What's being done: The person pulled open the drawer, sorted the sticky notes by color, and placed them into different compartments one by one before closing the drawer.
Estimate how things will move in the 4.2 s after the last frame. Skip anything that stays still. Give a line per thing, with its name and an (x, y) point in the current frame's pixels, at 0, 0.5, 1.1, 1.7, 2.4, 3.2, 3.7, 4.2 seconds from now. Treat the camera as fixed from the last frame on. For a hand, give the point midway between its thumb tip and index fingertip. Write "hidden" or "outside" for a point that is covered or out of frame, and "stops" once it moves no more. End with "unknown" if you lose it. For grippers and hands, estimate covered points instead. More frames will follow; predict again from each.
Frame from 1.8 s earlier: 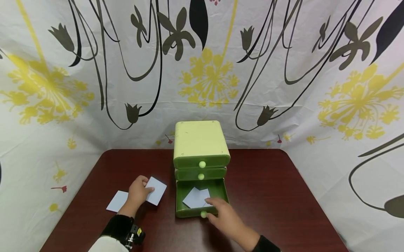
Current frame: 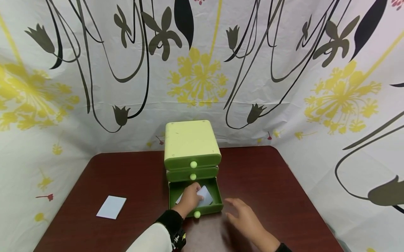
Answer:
pale blue sticky note: (111, 207) (111, 207) (111, 207) (111, 207) (115, 205) (115, 206) (116, 206) (121, 203)
left hand: (204, 196) (202, 192) (193, 192) (148, 190) (115, 196) (113, 203) (112, 202) (117, 198)
right hand: (227, 209) (226, 210) (222, 207) (196, 206) (173, 217) (171, 215) (174, 213) (176, 213)

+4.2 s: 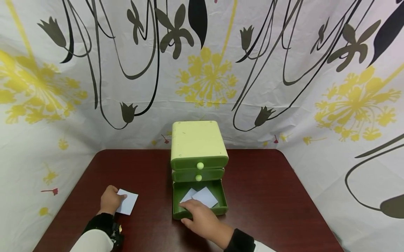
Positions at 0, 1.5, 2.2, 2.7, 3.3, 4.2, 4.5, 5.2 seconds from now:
pale blue sticky note: (126, 202) (192, 194) (202, 198) (201, 199) stops
left hand: (121, 196) (193, 187) (202, 192) (198, 192) (191, 192) (154, 165) (158, 148) (171, 127)
right hand: (182, 214) (220, 205) (223, 206) (223, 207) (224, 206) (240, 211) (237, 221) (216, 226)

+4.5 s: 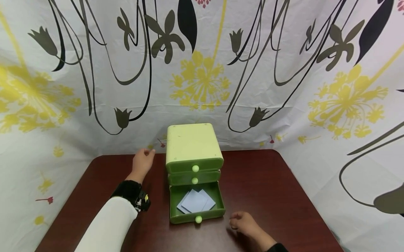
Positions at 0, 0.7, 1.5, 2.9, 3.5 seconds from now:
green drawer with round knob: (196, 203) (196, 203) (196, 203) (194, 191) (194, 188)
left hand: (153, 152) (165, 130) (174, 128) stops
right hand: (233, 222) (212, 228) (195, 223) (193, 197) (193, 192)

